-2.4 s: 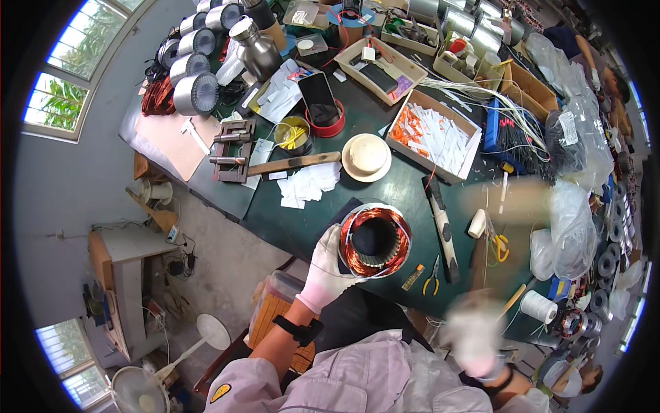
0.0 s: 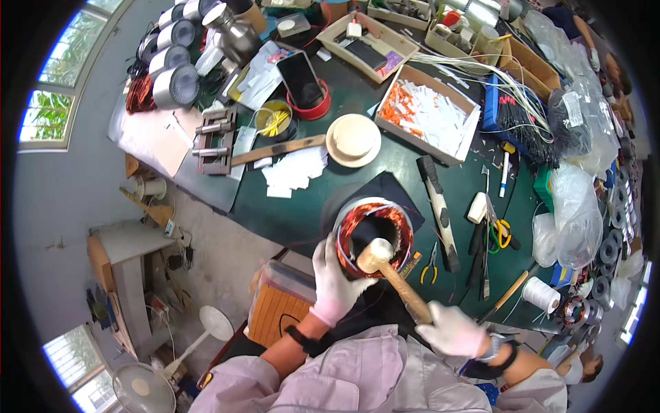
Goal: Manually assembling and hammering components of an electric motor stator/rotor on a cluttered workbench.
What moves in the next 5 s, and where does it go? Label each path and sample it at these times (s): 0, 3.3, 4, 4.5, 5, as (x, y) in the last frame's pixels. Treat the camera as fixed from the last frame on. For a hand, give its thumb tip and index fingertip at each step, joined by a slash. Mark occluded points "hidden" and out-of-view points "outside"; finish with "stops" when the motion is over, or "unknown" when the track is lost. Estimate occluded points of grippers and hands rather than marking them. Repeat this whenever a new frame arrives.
motor stator with copper windings: (373, 237) (360, 232) stops
wooden mallet: (397, 281) (391, 272) (466, 237) stops
dark navy cloth: (384, 196) (330, 209) (328, 206) stops
left hand: (373, 281)/(331, 237) (359, 273)/(319, 231) (340, 216)/(334, 199) (328, 176)/(329, 176) (160, 193)/(166, 197)
right hand: (419, 327)/(435, 318) (396, 322)/(408, 313) (415, 294)/(429, 256) (401, 226)/(394, 218) (535, 214)/(525, 212)

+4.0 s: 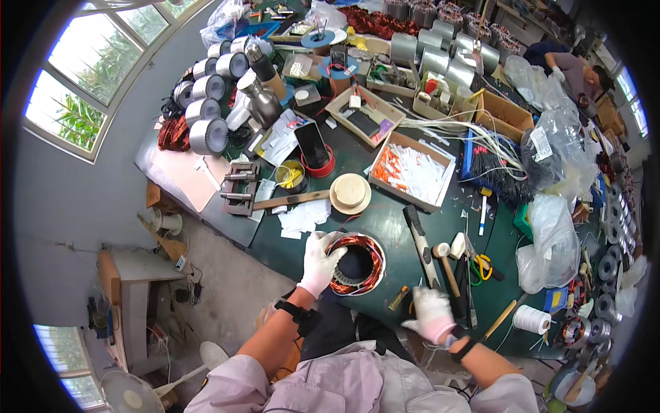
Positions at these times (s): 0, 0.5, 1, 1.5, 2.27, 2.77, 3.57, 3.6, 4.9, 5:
beige stepped forming plug: (350, 193) (350, 193) (350, 193) (353, 195) (354, 266) (353, 266) (352, 265) (352, 269) (358, 265) (358, 265)
left hand: (343, 250)/(340, 237) (336, 218)/(337, 219) (197, 216)/(202, 221) (313, 278)/(318, 257) (311, 273)/(315, 270) (373, 303)/(394, 292) (327, 303)/(349, 296) (316, 304)/(337, 296) (366, 222)/(360, 247) (364, 229)/(357, 251)
right hand: (407, 322)/(420, 289) (391, 258)/(387, 253) (503, 240)/(494, 239) (354, 210)/(357, 182) (345, 294)/(355, 260) (327, 278)/(338, 273) (345, 297)/(344, 284) (330, 297)/(333, 280) (420, 279)/(428, 273) (424, 276)/(427, 272)

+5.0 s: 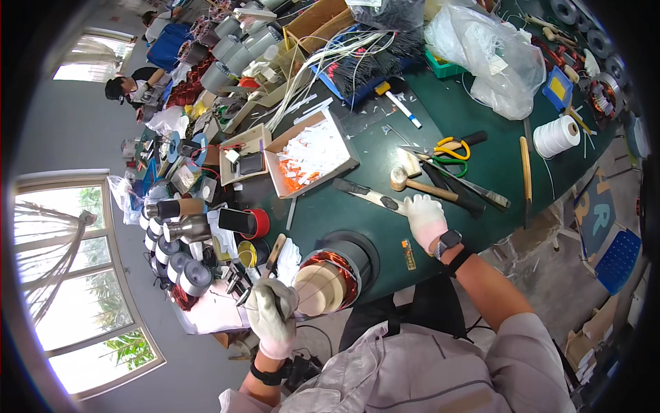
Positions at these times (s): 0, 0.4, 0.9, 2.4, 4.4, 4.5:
flat black-and-white shaping stick: (375, 197) (373, 219) (353, 262) (350, 264) (359, 269) (353, 268)
left hand: (258, 288)/(282, 298) (265, 308)/(245, 273) (332, 302)/(325, 282) (326, 301)/(321, 270) (325, 303)/(304, 262) (323, 304)/(305, 264)
right hand: (412, 214)/(412, 207) (397, 264)/(403, 251) (366, 307)/(376, 296) (365, 307)/(376, 299) stops

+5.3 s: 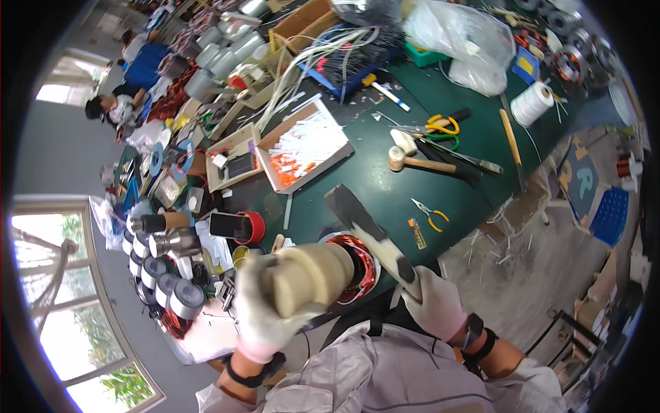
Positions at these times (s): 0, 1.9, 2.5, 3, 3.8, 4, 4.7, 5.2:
beige stepped forming plug: (306, 278) (342, 178) stops
flat black-and-white shaping stick: (373, 237) (443, 193) stops
left hand: (319, 313)/(250, 257) (309, 344)/(304, 336) (307, 365)/(305, 359) (325, 304)/(319, 301) (250, 209)/(265, 200) (156, 335)/(146, 316) (216, 332)/(218, 312) (350, 289)/(342, 278)
right hand: (401, 296)/(413, 280) (447, 314)/(448, 313) (443, 306)/(443, 305) (468, 248)/(468, 246) (409, 281)/(405, 265) (381, 271)/(375, 247) (432, 220)/(425, 196) (440, 214)/(441, 208)

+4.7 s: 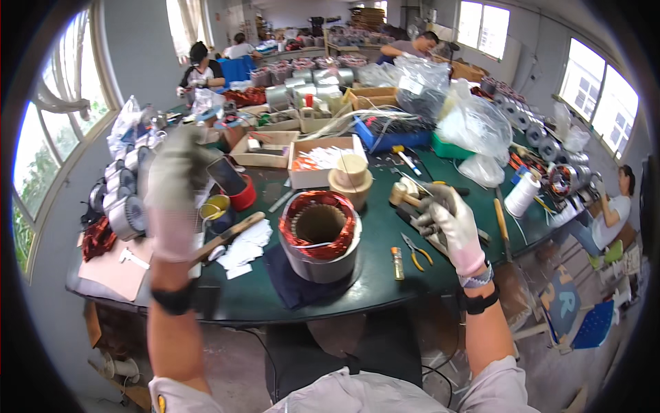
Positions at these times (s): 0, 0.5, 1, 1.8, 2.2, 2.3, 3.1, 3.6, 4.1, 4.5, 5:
yellow-handled needle-nose pliers: (416, 251) (418, 256) (380, 255) (369, 259) (354, 264) (363, 267) (360, 248) (355, 263) (363, 259) (354, 245) (370, 258)
left hand: (182, 136)/(201, 134) (314, 260)/(316, 233) (325, 247)/(322, 238) (327, 238)/(327, 237) (324, 241)/(326, 240) (326, 242)/(328, 241) (329, 230)/(329, 233) (328, 238)/(327, 236) (338, 239)/(336, 240) (340, 233)/(332, 238) (315, 238)/(314, 238)
right hand: (430, 201)/(425, 194) (424, 266)/(427, 259) (378, 263)/(394, 266) (373, 272)/(385, 273) (358, 277)/(371, 279) (369, 279)/(380, 282) (362, 248)/(378, 249) (363, 278)/(371, 281) (374, 275)/(378, 276) (358, 253)/(373, 257) (373, 267)/(386, 271)

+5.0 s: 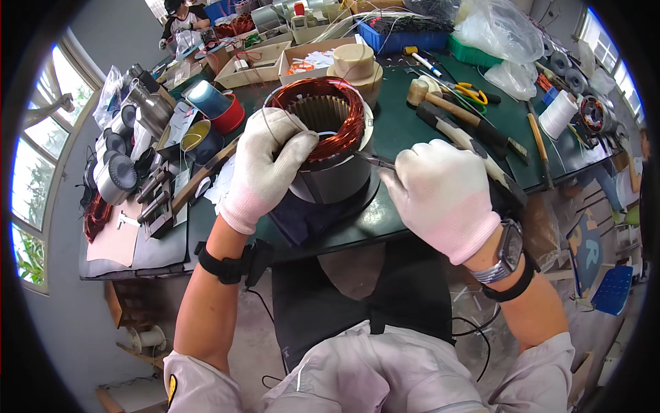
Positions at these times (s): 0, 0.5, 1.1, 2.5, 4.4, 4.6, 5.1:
yellow-handled needle-nose pliers: (384, 163) (376, 157) (417, 171) hidden (380, 167) (383, 157) (373, 146)
left hand: (303, 140)/(303, 142) (310, 134)/(305, 142) (283, 109)/(274, 106) (333, 141)/(322, 147) (313, 143)/(314, 134) (314, 162)/(315, 133) (333, 147)/(323, 142)
right hand: (389, 175)/(408, 181) (382, 172)/(401, 175) (418, 180)/(442, 185) (365, 161)/(385, 165) (382, 176)/(407, 180) (388, 171)/(409, 175) (386, 157)/(396, 163)

